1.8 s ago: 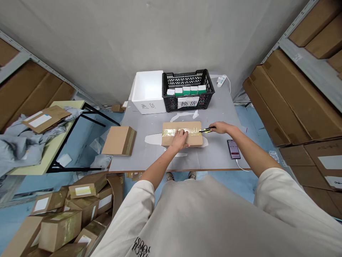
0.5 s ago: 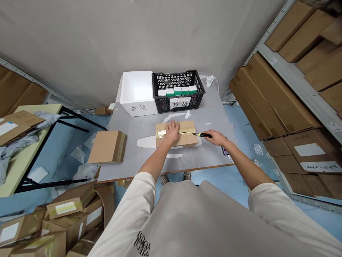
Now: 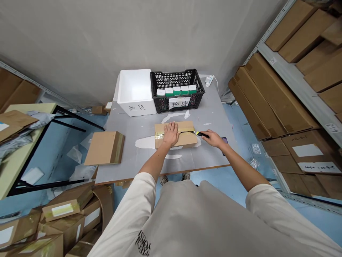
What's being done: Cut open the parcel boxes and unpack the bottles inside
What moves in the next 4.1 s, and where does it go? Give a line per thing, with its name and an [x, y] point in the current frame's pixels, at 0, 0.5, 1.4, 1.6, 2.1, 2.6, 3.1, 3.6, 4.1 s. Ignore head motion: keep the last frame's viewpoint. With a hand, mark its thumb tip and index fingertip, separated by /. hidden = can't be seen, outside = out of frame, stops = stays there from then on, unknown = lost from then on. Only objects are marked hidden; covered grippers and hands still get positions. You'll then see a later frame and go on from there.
taped cardboard parcel box: [175, 134] [176, 133] [176, 135] [176, 135] [173, 137] [170, 138] [168, 139] [161, 139] [160, 139]
black and yellow utility knife: [203, 135] [204, 132] [203, 124] [193, 124] [186, 128] [181, 138] [191, 131] [188, 140] [195, 140]
left hand: [180, 132]/[178, 123] [179, 132]/[178, 124] [180, 135]/[178, 125] [181, 144]/[177, 131] [168, 144]/[167, 138] [164, 139]/[163, 134] [179, 149]/[175, 133] [169, 150]/[170, 134] [176, 150]/[174, 138]
right hand: [203, 137]/[200, 133] [205, 135]/[203, 130] [203, 127]/[202, 123] [192, 128]/[191, 124] [186, 131]/[186, 129] [181, 142]/[182, 139] [188, 131]/[190, 130] [183, 136]/[186, 137] [192, 137]/[193, 140]

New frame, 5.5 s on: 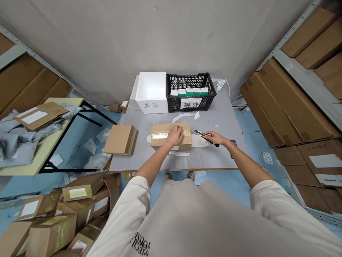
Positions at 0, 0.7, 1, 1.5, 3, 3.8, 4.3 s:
black and yellow utility knife: [208, 139] [198, 135] [197, 134] [199, 132] [215, 138] [200, 142] [200, 142]
left hand: [183, 135]/[183, 128] [180, 133]/[179, 125] [180, 133]/[179, 126] [180, 133]/[179, 126] [175, 137]/[175, 132] [164, 141]/[158, 131] [164, 143]/[156, 131]
right hand: [203, 136]/[205, 138] [199, 138]/[197, 134] [198, 138]/[196, 134] [199, 137]/[197, 133] [212, 142]/[216, 141] [188, 137]/[186, 131] [190, 135]/[187, 132]

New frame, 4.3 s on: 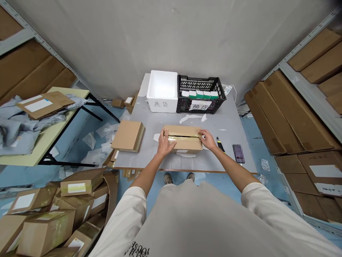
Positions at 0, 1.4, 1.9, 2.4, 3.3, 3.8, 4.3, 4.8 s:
left hand: [176, 142]/[169, 129] [171, 153]/[174, 148] [169, 153]/[169, 141] [166, 152]/[165, 133] [169, 129]/[170, 121] [167, 129]/[167, 121] [167, 133]/[168, 122] [166, 133]/[167, 122]
right hand: [201, 136]/[199, 133] [189, 134]/[193, 125] [187, 137]/[193, 125] [190, 136]/[195, 125] [211, 137]/[208, 134] [178, 138]/[178, 130] [172, 144]/[173, 146] [178, 139]/[176, 135]

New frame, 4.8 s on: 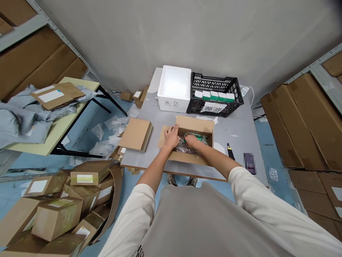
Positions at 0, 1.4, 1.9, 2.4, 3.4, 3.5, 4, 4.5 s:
green and white product carton: [197, 139] [194, 130] [234, 115] [228, 139] stops
left hand: [176, 137]/[178, 125] [176, 136]/[179, 125] [182, 134]/[182, 126] [196, 137]/[197, 130] [174, 139]/[167, 129] [178, 143]/[172, 131] [181, 155]/[179, 138] [179, 146]/[180, 142]
right hand: [187, 143]/[185, 138] [195, 133]/[197, 122] [238, 117]/[246, 106] [229, 141]/[234, 134] [216, 145]/[213, 145] [214, 145]/[210, 145] [215, 140]/[209, 145] [210, 150]/[211, 139]

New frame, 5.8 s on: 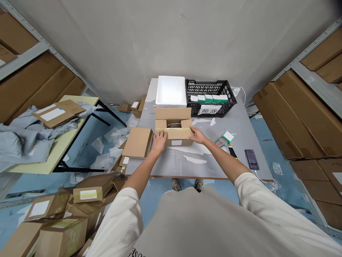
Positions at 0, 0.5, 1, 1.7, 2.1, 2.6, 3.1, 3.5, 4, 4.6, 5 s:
green and white product carton: [224, 140] [224, 140] [224, 139] [215, 152] [213, 153] [216, 141] [215, 139] [215, 139] [218, 140] stops
left hand: [164, 141]/[168, 132] [180, 139]/[183, 133] [216, 142]/[218, 137] [218, 150]/[212, 149] [213, 149]/[208, 145] [217, 139]/[213, 135] [216, 140]/[212, 132] [212, 140]/[212, 137] [216, 142]/[214, 139] [217, 144]/[220, 136] [222, 143]/[221, 136]
right hand: [188, 139]/[190, 126] [192, 135]/[191, 129] [231, 136]/[230, 130] [223, 148]/[224, 148] [221, 149]/[223, 149] [224, 138]/[223, 137] [222, 140]/[222, 138] [219, 140]/[217, 134] [223, 144]/[218, 137] [220, 136]/[218, 135] [224, 138]/[220, 133]

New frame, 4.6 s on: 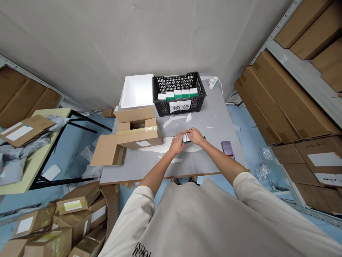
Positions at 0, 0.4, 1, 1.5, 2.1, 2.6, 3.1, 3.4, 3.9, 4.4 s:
green and white product carton: [186, 138] [187, 139] [187, 139] [184, 140] [183, 140] [184, 141] [185, 146] stops
pale green bottle: hidden hidden hidden [184, 138] [184, 137] [185, 136] [188, 128] [186, 129] stops
left hand: [183, 143]/[186, 134] [188, 141]/[188, 135] [185, 140]/[186, 135] [184, 146]/[185, 134] [183, 145]/[182, 130] [184, 145]/[181, 130] [189, 138]/[185, 127] [187, 133]/[185, 129] [182, 128]/[181, 123] [187, 130]/[182, 121]
right hand: [188, 134]/[186, 133] [192, 135]/[188, 131] [190, 136]/[187, 137] [185, 143]/[187, 139] [184, 142]/[188, 136] [186, 137]/[187, 131] [192, 120]/[193, 118] [189, 121]/[189, 116] [188, 127]/[187, 124] [189, 127]/[188, 124]

